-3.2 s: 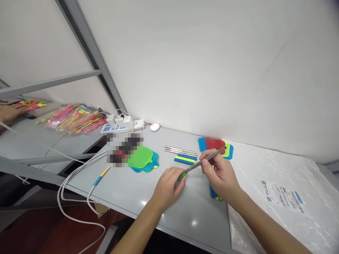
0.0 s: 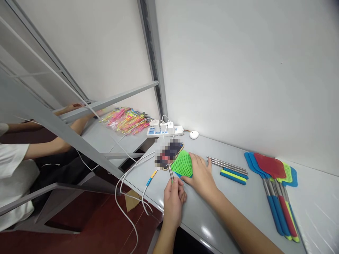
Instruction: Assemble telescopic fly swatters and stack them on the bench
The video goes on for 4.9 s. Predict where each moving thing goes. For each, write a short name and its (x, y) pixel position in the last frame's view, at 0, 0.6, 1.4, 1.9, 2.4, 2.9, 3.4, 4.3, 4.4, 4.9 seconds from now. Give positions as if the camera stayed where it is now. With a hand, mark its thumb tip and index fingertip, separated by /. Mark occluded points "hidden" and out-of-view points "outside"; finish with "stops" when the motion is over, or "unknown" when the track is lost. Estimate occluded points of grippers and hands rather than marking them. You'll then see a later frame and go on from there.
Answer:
green handle grip: hidden hidden (195, 178) (245, 166) (234, 164) (234, 165) (235, 166) (237, 167) stops
telescopic metal rod: (171, 171) (171, 172) (197, 165) (263, 162) (249, 164) (250, 165) (251, 167) (253, 168) stops
green mesh swatter head: (182, 164) (184, 161) (233, 152) (318, 157) (301, 165) (301, 166) (303, 169) (305, 175) stops
left hand: (176, 177)/(182, 185) (175, 177)/(182, 185) (201, 174)/(204, 182) (256, 167)/(249, 171) (243, 165)/(235, 167) (244, 165)/(235, 168) (244, 168)/(235, 169) (248, 170)/(237, 169) (248, 170)/(238, 170) (250, 171)/(237, 172)
right hand: (185, 173)/(189, 153) (188, 169)/(193, 151) (237, 157)/(232, 158) (310, 166)/(305, 180) (297, 173)/(298, 193) (299, 174)/(299, 194) unknown

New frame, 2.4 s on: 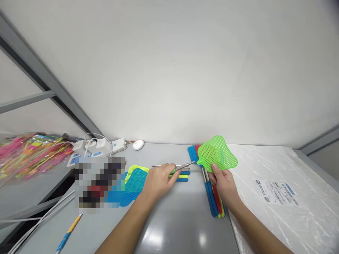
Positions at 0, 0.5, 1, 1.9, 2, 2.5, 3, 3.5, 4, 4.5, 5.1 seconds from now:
green handle grip: (172, 171) (172, 173) (173, 174) (174, 175) (174, 175) (174, 175) (175, 176) (177, 189) (180, 206) (185, 229) (165, 235)
telescopic metal rod: (185, 166) (185, 167) (187, 168) (188, 169) (188, 169) (188, 170) (189, 171) (192, 173) (197, 172) (200, 201) (196, 200)
green mesh swatter head: (217, 154) (217, 155) (219, 157) (222, 161) (222, 162) (223, 161) (223, 162) (225, 163) (225, 161) (223, 165) (228, 166)
left hand: (179, 171)/(175, 174) (179, 171)/(175, 174) (180, 173)/(176, 175) (181, 175)/(176, 175) (182, 175)/(177, 176) (183, 176)/(175, 180) (184, 176)/(177, 179) (189, 177)/(179, 179) (194, 178)/(190, 176) (209, 187)/(212, 214) (196, 197)/(199, 217)

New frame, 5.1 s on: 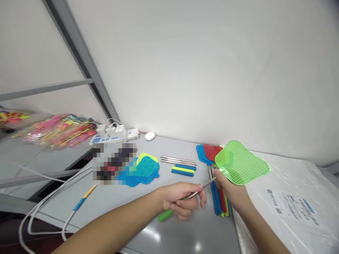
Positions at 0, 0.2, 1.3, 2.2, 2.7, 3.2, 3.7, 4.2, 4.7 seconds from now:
green handle grip: (168, 214) (172, 210) hidden hidden (154, 165) (139, 152) (129, 157) (128, 144) (112, 138)
telescopic metal rod: (201, 188) (201, 188) (227, 175) (249, 176) (256, 173) (242, 168) (229, 172) (214, 165) (188, 154)
green mesh swatter head: (238, 162) (240, 162) (310, 181) (331, 182) (330, 182) (328, 182) (327, 182) outside (329, 177)
left hand: (202, 186)/(203, 204) (203, 183)/(204, 196) (194, 175)/(182, 173) (184, 162)/(173, 165) (194, 171)/(182, 171) (176, 153)/(168, 161) (187, 161)/(179, 167) (172, 149)/(166, 158) (155, 142)/(152, 151)

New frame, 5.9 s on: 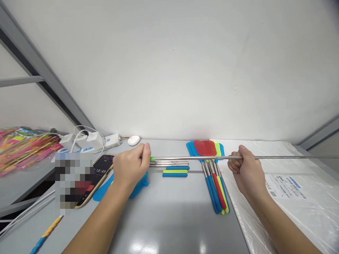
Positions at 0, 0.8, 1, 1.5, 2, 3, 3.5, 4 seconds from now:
green handle grip: (148, 159) (156, 162) (157, 163) (174, 174) (175, 175) (164, 167) (159, 163) hidden
telescopic metal rod: (244, 157) (241, 165) (241, 165) (251, 176) (250, 178) (235, 176) (213, 163) (206, 169)
green mesh swatter head: hidden hidden hidden hidden hidden (319, 175) (292, 159) (274, 167)
left hand: (146, 147)/(141, 161) (156, 152)/(149, 165) (156, 153)/(149, 166) (173, 163)/(167, 175) (177, 165)/(171, 177) (181, 166)/(175, 178) (161, 155)/(156, 168) (175, 162)/(169, 173)

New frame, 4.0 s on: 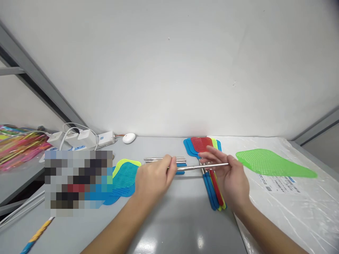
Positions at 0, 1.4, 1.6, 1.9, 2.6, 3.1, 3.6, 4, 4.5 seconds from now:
green handle grip: hidden hidden hidden (192, 182) (210, 190) (212, 190) (217, 193) stops
telescopic metal rod: (204, 167) (196, 166) (200, 166) (196, 152) (207, 164) stops
green mesh swatter head: (273, 163) (232, 146) (223, 140) (200, 126) (202, 143) (202, 144) stops
left hand: (171, 160)/(166, 171) (191, 173)/(189, 180) (197, 172)/(194, 184) (199, 153)/(195, 167) (209, 164)/(206, 174) (213, 162)/(206, 172) (221, 193)/(208, 198) (229, 210)/(209, 200) (169, 167)/(168, 167)
right hand: (229, 153)/(208, 148) (227, 149)/(214, 148) (219, 155)/(213, 158) (232, 149)/(227, 143) (231, 144)/(222, 147) (227, 145)/(220, 148) (219, 149)/(218, 156) (214, 158)/(219, 166) (209, 158)/(220, 167)

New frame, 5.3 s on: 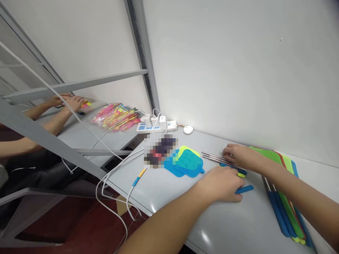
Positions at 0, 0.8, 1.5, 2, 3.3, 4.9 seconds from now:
blue handle grip: (244, 190) (257, 190) (252, 185) (254, 185) (241, 175) (200, 139)
telescopic metal rod: (225, 158) (220, 158) (315, 171) outside (285, 189) (211, 128)
left hand: (242, 197)/(236, 190) (263, 197)/(255, 189) (264, 191)/(250, 192) (268, 191)/(253, 193) (220, 139)/(241, 156) (206, 137)/(205, 139)
right hand: (226, 155)/(227, 159) (221, 158)/(221, 157) (303, 162)/(306, 162) (326, 176)/(336, 181) (292, 174)/(272, 188) (194, 180)/(189, 167)

